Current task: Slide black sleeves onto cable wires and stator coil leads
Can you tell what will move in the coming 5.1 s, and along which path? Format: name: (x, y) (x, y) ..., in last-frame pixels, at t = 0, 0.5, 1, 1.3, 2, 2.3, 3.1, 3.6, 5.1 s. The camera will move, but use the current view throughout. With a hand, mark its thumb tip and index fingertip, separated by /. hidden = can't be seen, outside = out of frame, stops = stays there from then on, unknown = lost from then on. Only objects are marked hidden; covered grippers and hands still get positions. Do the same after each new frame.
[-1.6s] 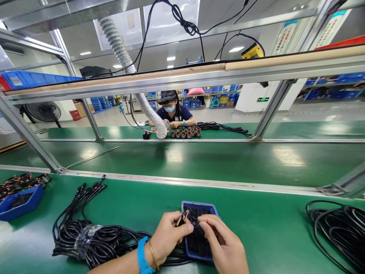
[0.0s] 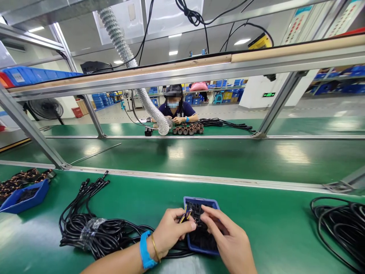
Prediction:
left hand: (201, 224)/(192, 228) (201, 231)/(196, 234) (200, 225)/(193, 226) (194, 230)/(190, 222) (194, 215)/(194, 217) (197, 225)/(193, 222) (199, 225)/(192, 223) (201, 229)/(192, 232) (203, 234)/(196, 232)
right hand: (202, 216)/(199, 209) (203, 217)/(201, 217) (200, 217)/(195, 217) (196, 223)/(194, 225) (200, 221)/(194, 214) (200, 214)/(197, 219) (202, 217)/(197, 221) (203, 216)/(200, 211) (197, 221)/(196, 223)

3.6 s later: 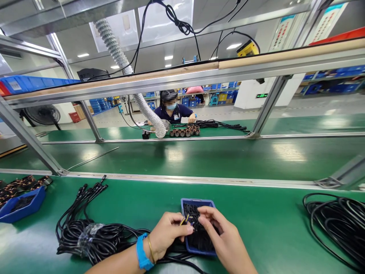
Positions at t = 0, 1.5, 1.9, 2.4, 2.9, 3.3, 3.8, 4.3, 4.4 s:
left hand: (197, 229)/(189, 233) (199, 235)/(193, 233) (197, 231)/(191, 233) (197, 230)/(191, 231) (196, 228)/(189, 231) (196, 229)/(190, 232) (194, 229)/(187, 225) (195, 235)/(179, 222) (196, 237)/(180, 222)
right hand: (200, 217)/(197, 212) (194, 222)/(193, 224) (197, 219)/(196, 215) (195, 219)/(194, 217) (203, 215)/(201, 209) (198, 219)/(197, 215) (192, 220)/(190, 210) (188, 224)/(187, 223) (189, 223)/(190, 228)

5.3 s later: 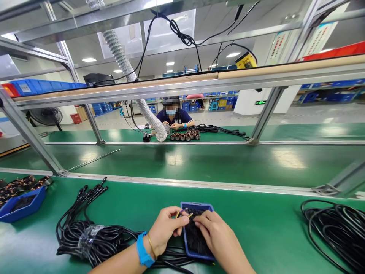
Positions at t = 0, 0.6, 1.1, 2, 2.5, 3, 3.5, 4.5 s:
bunch of black cables with colored wire ends: (182, 215) (184, 220) stops
left hand: (193, 218)/(187, 218) (190, 225)/(185, 226) (194, 226)/(186, 227) (195, 227)/(187, 229) stops
right hand: (197, 220)/(191, 223) (201, 222)/(195, 218) (198, 224)/(190, 223) (199, 223)/(195, 219) (219, 216)/(219, 216) (198, 222)/(196, 223) (199, 222)/(196, 224) (198, 222)/(195, 221)

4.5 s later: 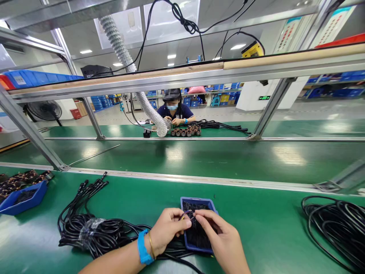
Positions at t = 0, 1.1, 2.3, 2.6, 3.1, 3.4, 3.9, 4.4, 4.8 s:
bunch of black cables with colored wire ends: (185, 217) (176, 217) (182, 212) (181, 212) (182, 214) stops
left hand: (196, 222)/(188, 225) (194, 228)/(177, 223) (189, 220)/(185, 219) (187, 216)/(184, 218) (192, 220)/(184, 220) (192, 221)/(185, 220) (192, 222)/(185, 224) stops
right hand: (197, 217)/(194, 215) (181, 222)/(180, 223) (195, 216)/(190, 218) (200, 211)/(194, 211) (200, 216)/(195, 216) (199, 216)/(194, 217) (198, 214)/(193, 218) (194, 218)/(188, 220) (199, 216)/(192, 216)

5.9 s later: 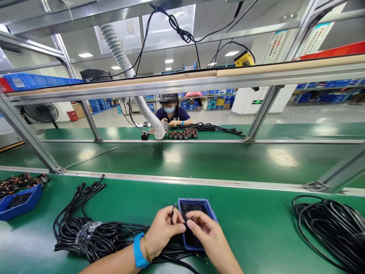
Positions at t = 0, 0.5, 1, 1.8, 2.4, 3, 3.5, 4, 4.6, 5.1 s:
bunch of black cables with colored wire ends: (176, 217) (187, 238) (182, 223) (181, 220) (180, 217) (182, 218) (184, 221) stops
left hand: (191, 228)/(173, 223) (198, 256)/(186, 250) (187, 226)/(185, 224) (185, 219)/(180, 221) (184, 217)/(181, 221) (187, 218)/(184, 220) (189, 222)/(185, 225) stops
right hand: (188, 220)/(185, 216) (201, 225)/(199, 229) (209, 193)/(214, 195) (195, 218)/(188, 216) (196, 216)/(190, 212) (194, 220)/(184, 210) (191, 218)/(189, 216) (193, 212)/(193, 209) (193, 212)/(190, 217) (189, 216)/(186, 215)

